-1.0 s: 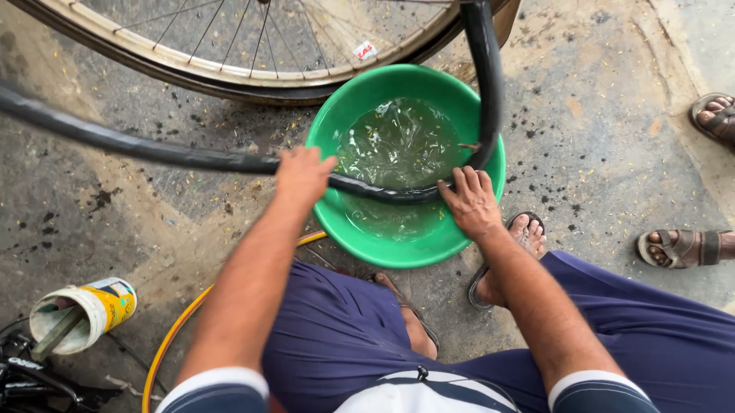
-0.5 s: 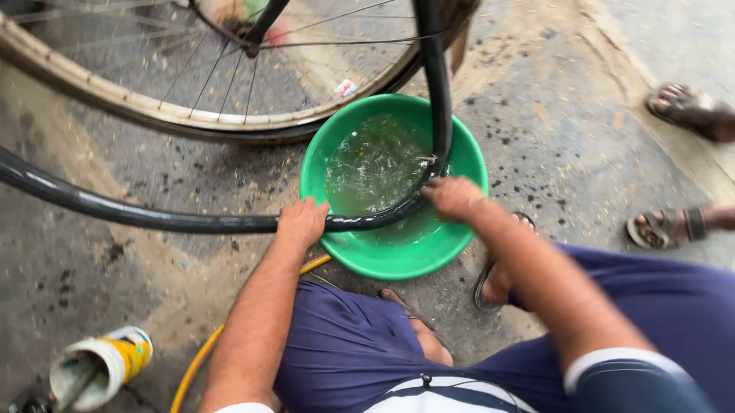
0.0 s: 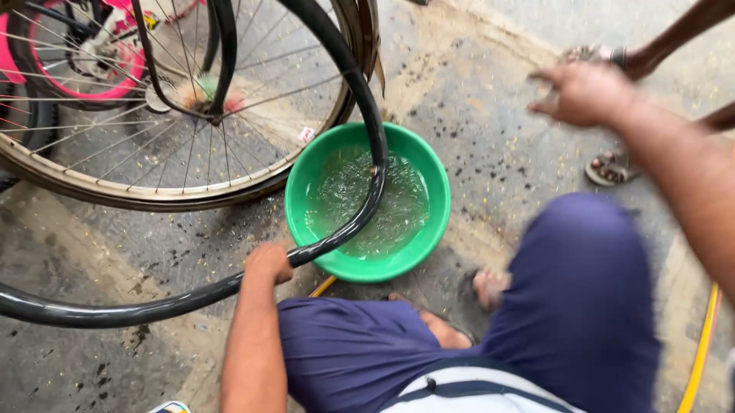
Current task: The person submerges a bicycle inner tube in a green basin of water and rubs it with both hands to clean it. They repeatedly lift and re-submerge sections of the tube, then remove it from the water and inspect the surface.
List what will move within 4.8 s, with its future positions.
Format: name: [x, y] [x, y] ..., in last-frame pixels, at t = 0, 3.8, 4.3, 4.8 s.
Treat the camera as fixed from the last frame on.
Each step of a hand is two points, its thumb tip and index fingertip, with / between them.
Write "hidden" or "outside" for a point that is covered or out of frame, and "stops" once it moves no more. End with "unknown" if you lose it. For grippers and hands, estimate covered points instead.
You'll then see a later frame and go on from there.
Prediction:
black bicycle inner tube: [327, 243] [302, 230] [249, 310] [239, 289]
green plastic basin: [367, 202] [591, 158] [563, 153] [563, 153]
left hand: [281, 271]/[281, 263] [229, 264]/[228, 242] [217, 347]/[206, 316] [144, 321]/[133, 323]
right hand: [528, 116]/[528, 84] [582, 84]/[583, 51] [312, 285]/[287, 262] [296, 274]/[269, 255]

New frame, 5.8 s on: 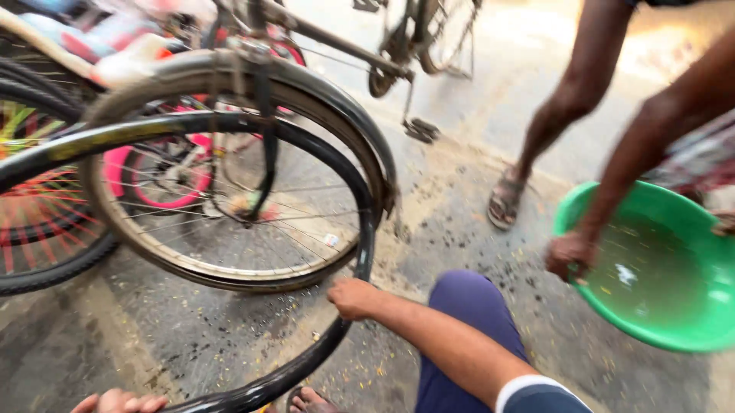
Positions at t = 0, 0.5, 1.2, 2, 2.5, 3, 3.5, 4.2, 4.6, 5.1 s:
black bicycle inner tube: [293, 373] [280, 382] [272, 382] [271, 378] [273, 381] [270, 388] [267, 392] [267, 394] [264, 394] [249, 392]
left hand: [115, 363]/[101, 361] [148, 376]/[133, 377] [135, 392]/[122, 394] [134, 389]/[119, 394] [132, 392]/[119, 395] [128, 401]/[113, 407] [123, 405]/[110, 411] [120, 407]/outside [119, 410]/outside [120, 406]/outside
right hand: [334, 307]/[335, 300] [332, 303]/[344, 296] [334, 298]/[348, 293] [333, 295]/[344, 295] [340, 295]/[345, 294] [341, 302]/[339, 296] [339, 305]/[334, 296] [336, 309]/[335, 298] [339, 296]/[336, 295] [343, 315]/[342, 313]

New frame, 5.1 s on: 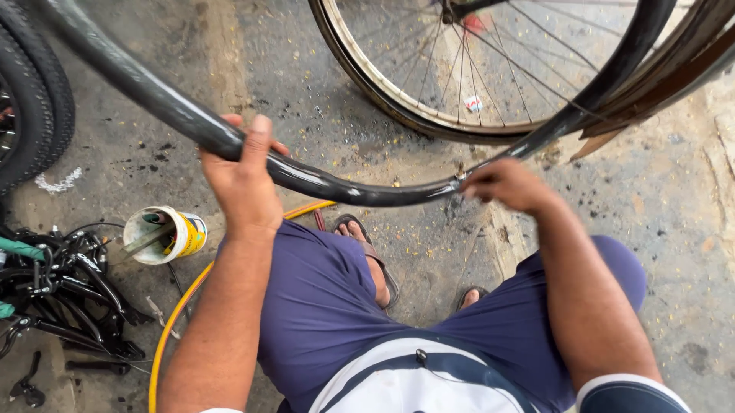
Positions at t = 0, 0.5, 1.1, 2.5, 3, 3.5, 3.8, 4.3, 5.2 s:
black bicycle inner tube: [356, 194] [346, 200] [355, 165] [379, 94] [342, 93] [313, 92] [313, 69] [278, 87] [267, 70]
bicycle front wheel with mudguard: [459, 17] [459, 17] [459, 17] [459, 35] [472, 39] stops
left hand: [263, 122]/[236, 118] [218, 118]/[197, 119] [208, 82]/[171, 72] outside [202, 73]/[187, 49] [78, 56]/[45, 35] [78, 53]/[108, 59] [110, 60]/[138, 78] [124, 84]/[106, 63]
right hand: [465, 190]/[461, 187] [429, 248]/[441, 237] outside [718, 183]/outside [691, 83]/[726, 78] [615, 98]/[636, 92] [490, 132]/[496, 128] [435, 150]/[433, 140] [424, 238]/[407, 212]

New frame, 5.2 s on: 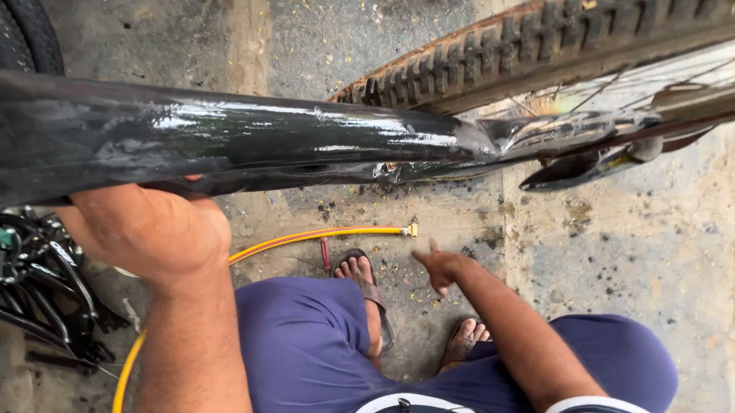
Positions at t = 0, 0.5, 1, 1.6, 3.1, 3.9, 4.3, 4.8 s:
black bicycle inner tube: [310, 138] [297, 149] [299, 144] [313, 130] [328, 124] [344, 103] [372, 101] [379, 102]
left hand: [125, 148]/[103, 118] [116, 147]/[146, 126] [108, 138]/[143, 115] [192, 147]/[152, 118] [182, 121]/[157, 115] [187, 93]/[182, 105] [185, 87]/[196, 107] [243, 105]/[218, 100]
right hand: [426, 273]/[413, 242] [433, 185]/[432, 172] [419, 169]/[416, 163] [435, 187]/[431, 169] [398, 189]/[400, 172] [376, 197]/[369, 178] [424, 252]/[432, 249] [423, 210]/[431, 186]

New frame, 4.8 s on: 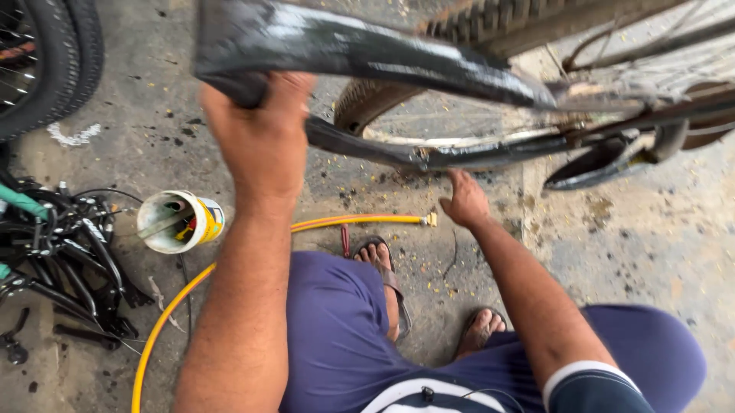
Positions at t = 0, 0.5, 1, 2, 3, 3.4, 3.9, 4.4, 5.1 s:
black bicycle inner tube: [425, 67] [457, 82] [462, 70] [482, 44] [474, 48] [494, 43] [478, 41] [502, 45] [500, 52]
bicycle front wheel with mudguard: [574, 98] [581, 72] [582, 79] [565, 96] [552, 94] [556, 98] [559, 93] [570, 93] [570, 96]
left hand: [300, 64]/[276, 61] [388, 78]/[372, 83] [393, 69]/[376, 75] [398, 53]/[376, 50] [369, 48]/[359, 62] [380, 42]/[364, 54] [393, 50]/[370, 31] [400, 52]/[374, 31] [395, 58]/[371, 50]
right hand: [441, 200]/[449, 177] [400, 179]/[404, 169] [368, 179]/[373, 174] [358, 171]/[377, 142] [443, 186]/[444, 181] [462, 189]/[459, 181] [415, 179]/[426, 156] [378, 179]/[382, 156] [475, 162]/[489, 159]

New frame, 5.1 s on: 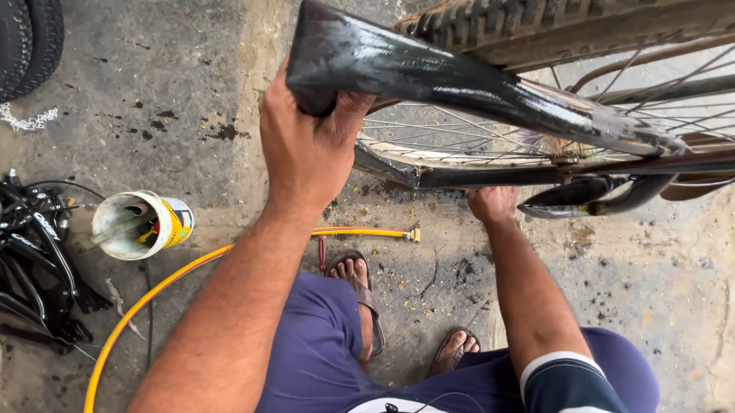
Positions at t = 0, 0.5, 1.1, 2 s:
black bicycle inner tube: [494, 94] [697, 48] [655, 36] [589, 36]
bicycle front wheel with mudguard: [563, 140] [602, 135] [623, 126] [647, 171]
left hand: [379, 91]/[355, 73] outside [532, 43]/[480, 7] [369, 87]/outside
right hand: [461, 178]/[475, 176] [407, 190]/[417, 188] [387, 189]/[417, 174] [518, 205]/[540, 192]

